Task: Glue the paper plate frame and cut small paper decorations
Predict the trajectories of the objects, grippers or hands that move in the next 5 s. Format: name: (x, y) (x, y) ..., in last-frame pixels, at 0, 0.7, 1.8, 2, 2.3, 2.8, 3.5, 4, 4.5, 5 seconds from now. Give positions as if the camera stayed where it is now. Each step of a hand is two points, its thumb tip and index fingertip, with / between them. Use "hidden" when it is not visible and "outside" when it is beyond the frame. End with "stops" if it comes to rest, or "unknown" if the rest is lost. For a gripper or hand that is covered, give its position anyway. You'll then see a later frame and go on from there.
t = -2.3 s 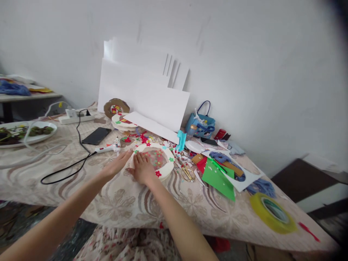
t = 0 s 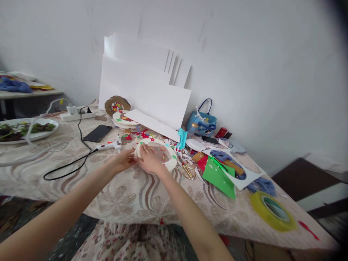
white paper plate frame with flowers: (156, 155) (168, 139) (166, 134) (166, 134) (164, 143) (162, 165) stops
left hand: (136, 150)/(136, 149) (154, 128)/(161, 129) (152, 124)/(160, 124) (151, 123)/(158, 123) (150, 133)/(155, 132) (145, 168)/(148, 168) (138, 154)/(137, 157) (152, 149)/(154, 147) (143, 139)/(143, 136) (144, 143)/(144, 141)
right hand: (136, 157)/(141, 146) (166, 121)/(156, 121) (161, 113)/(152, 114) (160, 112)/(150, 113) (155, 127)/(153, 122) (142, 175)/(147, 158) unknown

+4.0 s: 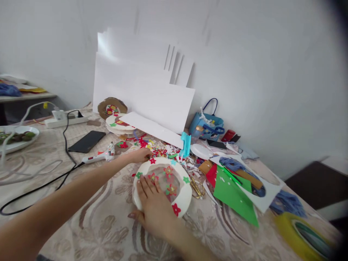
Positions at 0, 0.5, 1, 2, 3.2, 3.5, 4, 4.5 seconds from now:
left hand: (152, 159)/(154, 155) (140, 147)/(141, 143) (142, 151)/(142, 149) (148, 154)/(147, 151) unknown

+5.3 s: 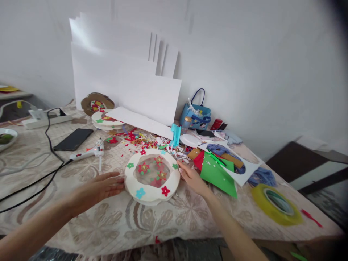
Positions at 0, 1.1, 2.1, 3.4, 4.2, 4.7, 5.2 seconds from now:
white paper plate frame with flowers: (152, 174) (147, 158) (147, 155) (138, 142) (129, 139) (125, 137) (129, 139)
left hand: (121, 177)/(122, 173) (120, 156)/(125, 157) (122, 158)/(126, 156) (121, 151)/(121, 139) (113, 146)/(113, 137) (108, 146)/(108, 139) (115, 150)/(112, 142)
right hand: (180, 169)/(176, 160) (187, 150)/(181, 139) (173, 163)/(174, 147) (178, 150)/(177, 144) (168, 151)/(171, 153) (186, 132)/(185, 133) (159, 131)/(158, 131)

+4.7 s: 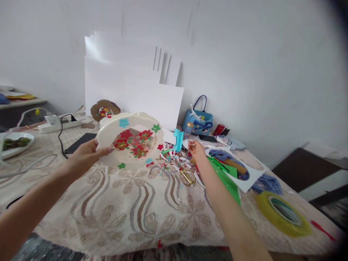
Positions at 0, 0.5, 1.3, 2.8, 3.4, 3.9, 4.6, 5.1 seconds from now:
white paper plate frame with flowers: (131, 141) (135, 143) (112, 131) (112, 125) (124, 131) (125, 131) (128, 133) (127, 133)
left hand: (116, 149)/(116, 143) (122, 153)/(120, 146) (100, 143)/(99, 139) (98, 133)/(101, 126) (111, 138)/(114, 135) (112, 139)/(116, 134) (117, 140)/(120, 136) (116, 139)/(118, 136)
right hand: (189, 137)/(187, 138) (162, 136)/(161, 136) (181, 150)/(180, 151) (122, 171)/(120, 170) (154, 132)/(154, 138) (154, 143)/(149, 148) (140, 163)/(133, 151) (136, 166)/(133, 151)

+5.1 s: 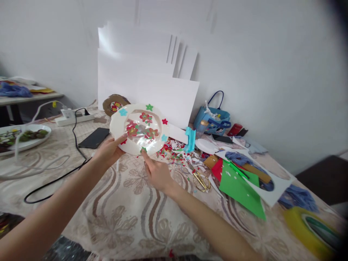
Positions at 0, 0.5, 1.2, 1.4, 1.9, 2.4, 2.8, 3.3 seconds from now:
white paper plate frame with flowers: (140, 130) (139, 130) (138, 130) (138, 131) (118, 116) (118, 119) (122, 122) (127, 125)
gold-handled scissors: (200, 181) (200, 181) (200, 181) (200, 181) (200, 181) (200, 181) (201, 182) (207, 157)
left hand: (128, 136)/(131, 133) (128, 137)/(131, 133) (128, 138)/(130, 135) (127, 139)/(130, 135) (109, 126)/(111, 121) (108, 128)/(109, 124) (110, 135)/(107, 129) (116, 138)/(113, 135)
right hand: (148, 165)/(144, 150) (145, 167)/(143, 152) (146, 168)/(146, 150) (147, 167)/(148, 150) (140, 162)/(133, 163) (163, 153)/(162, 154) (196, 172)/(195, 169) (207, 161)/(208, 156)

